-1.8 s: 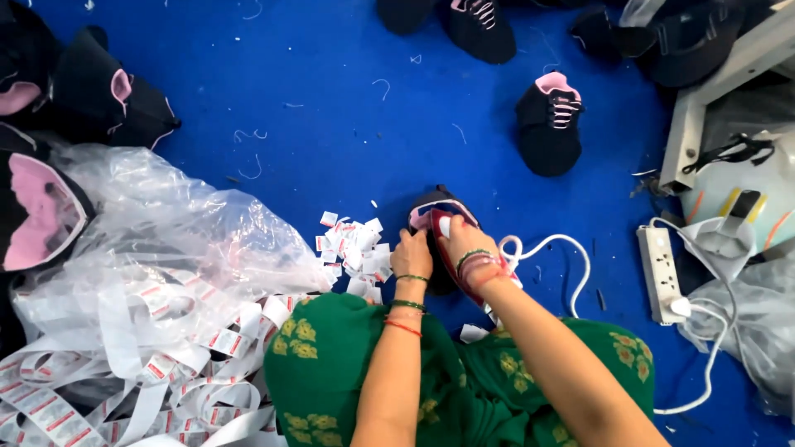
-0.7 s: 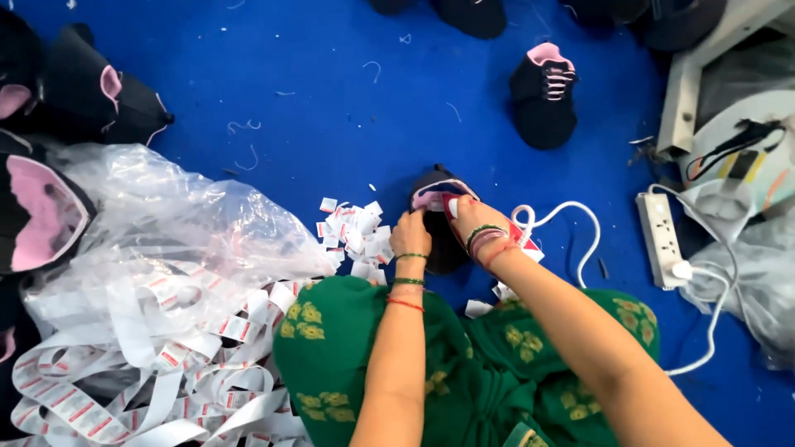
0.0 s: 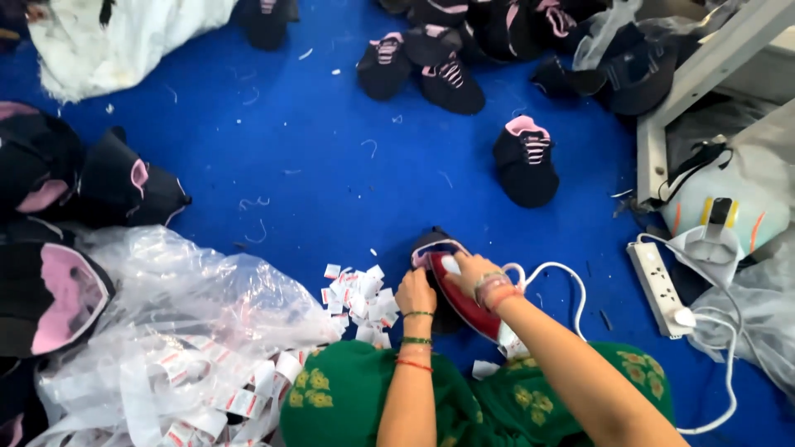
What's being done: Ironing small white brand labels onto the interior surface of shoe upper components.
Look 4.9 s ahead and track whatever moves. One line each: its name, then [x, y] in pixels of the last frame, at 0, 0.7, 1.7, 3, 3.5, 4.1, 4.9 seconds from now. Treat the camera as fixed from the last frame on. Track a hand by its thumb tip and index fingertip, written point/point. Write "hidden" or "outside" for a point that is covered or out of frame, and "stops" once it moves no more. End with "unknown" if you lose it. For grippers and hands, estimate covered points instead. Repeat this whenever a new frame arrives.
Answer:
red and white electric iron: [475, 296] [493, 303] [482, 303] [503, 266] [511, 259] [499, 268] [499, 268]
black shoe upper with pink lining: hidden hidden hidden hidden hidden outside [430, 295]
left hand: [422, 281]/[423, 274] [417, 280]/[421, 265] [420, 283]/[424, 268] [597, 299]/[621, 287] outside outside [392, 299]/[395, 287]
right hand: [447, 271]/[458, 257] [456, 278]/[467, 267] [456, 285]/[471, 270] [533, 258]/[538, 251] [526, 247]/[538, 256] [475, 376]/[473, 348] [434, 332]/[440, 308]

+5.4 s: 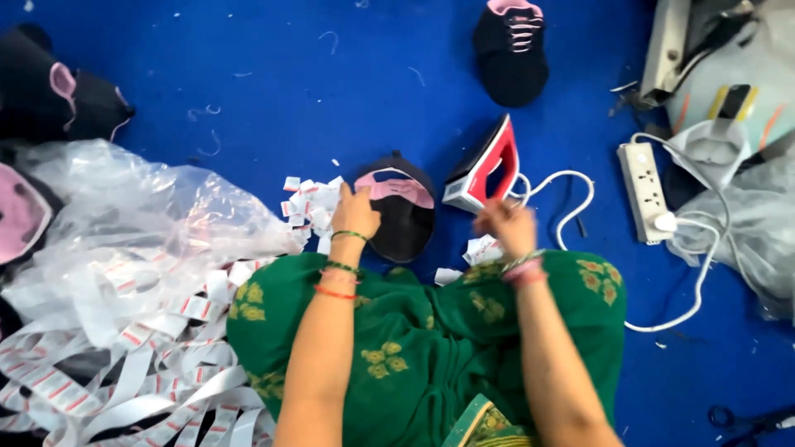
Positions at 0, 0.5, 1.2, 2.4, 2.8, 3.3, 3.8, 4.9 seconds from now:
red and white electric iron: [486, 170] [494, 157] [499, 141] stops
black shoe upper with pink lining: [396, 209] [411, 210] [417, 205] stops
small white brand label: hidden hidden hidden hidden hidden [378, 198] [390, 194] [416, 199]
left hand: [377, 215]/[370, 189] [396, 232]/[386, 211] [378, 199]/[382, 192] [354, 223]/[349, 213] [359, 208]/[357, 202] [371, 190]/[376, 187] [384, 186]/[386, 181] [411, 200]/[414, 193]
right hand: [483, 209]/[478, 210] [504, 169]/[515, 174] [475, 213]/[475, 210] [428, 298]/[424, 291] [427, 294]/[424, 287] [428, 294]/[423, 286] [430, 294]/[425, 288] [426, 200]/[424, 198]

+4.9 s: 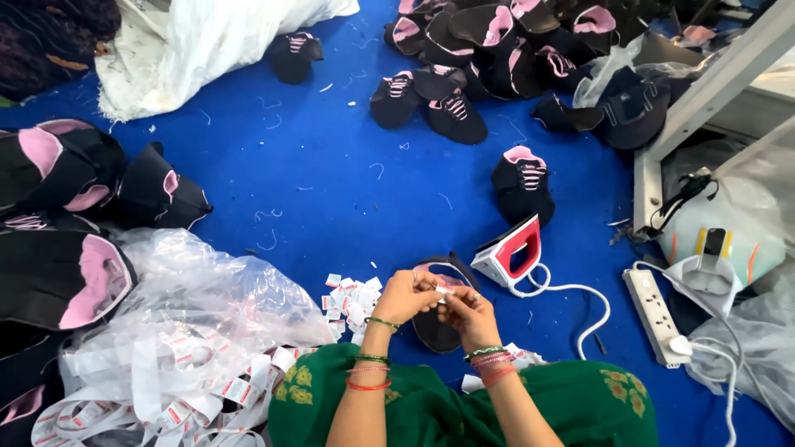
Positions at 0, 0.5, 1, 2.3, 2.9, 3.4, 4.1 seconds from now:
black shoe upper with pink lining: [441, 310] [441, 310] [443, 299] [444, 305] [445, 297] [438, 291] [441, 299]
small white brand label: [442, 293] [430, 275] [439, 320] hidden [435, 295] stops
left hand: [440, 292]/[442, 287] [427, 273]/[427, 271] [438, 311]/[435, 312] [446, 328]/[444, 320] [429, 291]/[430, 288] [430, 288]/[431, 288] [435, 285]/[434, 285]
right hand: [451, 296]/[449, 294] [457, 298]/[453, 298] [462, 317]/[469, 300] [469, 314]/[473, 288] [470, 307]/[472, 281] [457, 305]/[451, 285] [456, 317]/[448, 293]

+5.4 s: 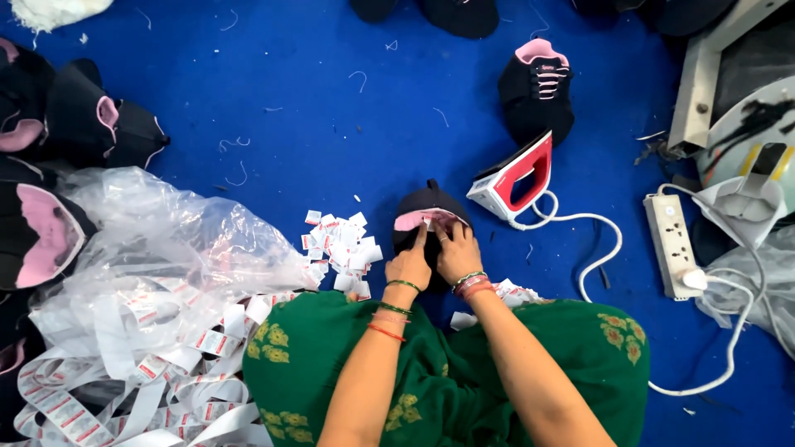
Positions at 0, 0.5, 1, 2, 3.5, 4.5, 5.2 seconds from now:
red and white electric iron: [515, 179] [515, 179] [515, 179] [534, 224] [490, 246] [476, 246] [495, 250]
right hand: [444, 252]/[434, 221] [443, 251]/[435, 218] [466, 226]/[462, 215] [509, 199]/[516, 168] [457, 236]/[452, 213] [445, 230]/[456, 206] [456, 247]/[456, 231]

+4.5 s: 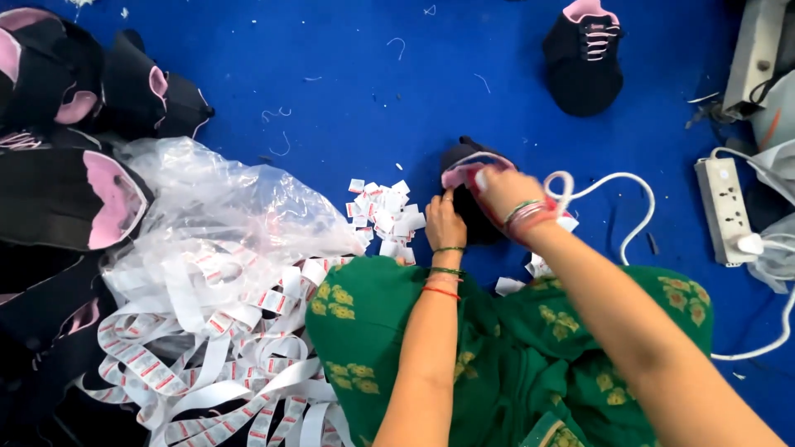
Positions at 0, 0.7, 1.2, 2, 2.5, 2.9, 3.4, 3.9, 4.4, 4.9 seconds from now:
red and white electric iron: [515, 205] [533, 207] [504, 203] [498, 206] [504, 207] [514, 212] [523, 204] [499, 218] [536, 227] [537, 154]
black shoe upper with pink lining: [472, 189] [475, 191] [474, 195] [473, 189] [472, 190] [470, 187] [473, 186] [472, 187] [461, 188] [450, 187]
small white brand label: hidden [470, 177] [470, 177] [470, 177] [470, 177] [470, 177] [470, 177] [470, 177] [470, 177] [455, 170]
left hand: [452, 212]/[453, 189] [451, 212]/[455, 185] [452, 211]/[455, 193] [448, 206]/[454, 186] [448, 206]/[452, 181] [449, 203]/[451, 179] [453, 198]/[458, 181] [447, 196]/[447, 182] [439, 196]/[441, 179] [457, 184]/[449, 180]
right hand: [484, 190]/[494, 166] [495, 206]/[495, 191] [473, 189]/[479, 166] [477, 185]/[485, 166] [489, 184]/[491, 164] [489, 194]/[499, 173] [488, 187]/[489, 170] [478, 194]/[487, 178] [510, 204]/[513, 180] [569, 116]/[564, 132]

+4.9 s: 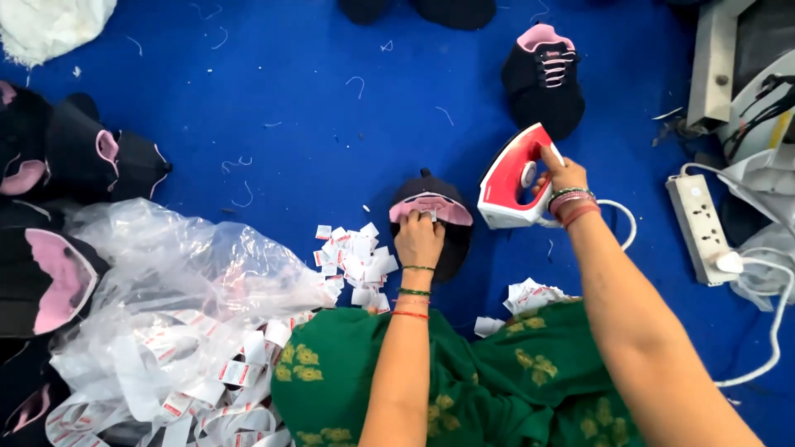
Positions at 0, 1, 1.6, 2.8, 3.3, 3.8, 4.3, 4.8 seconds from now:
red and white electric iron: [519, 180] [536, 199] stops
black shoe upper with pink lining: [431, 226] [418, 236] hidden hidden hidden hidden hidden hidden
black shoe upper with pink lining: hidden hidden hidden hidden hidden outside [448, 262] [445, 272]
left hand: [438, 223]/[430, 219] [352, 228]/[361, 219] [347, 231]/[356, 220] outside outside outside [400, 238]/[391, 231] [411, 260]/[414, 254]
right hand: [546, 146]/[543, 160] [447, 221]/[451, 219] [495, 313]/[489, 280] unknown

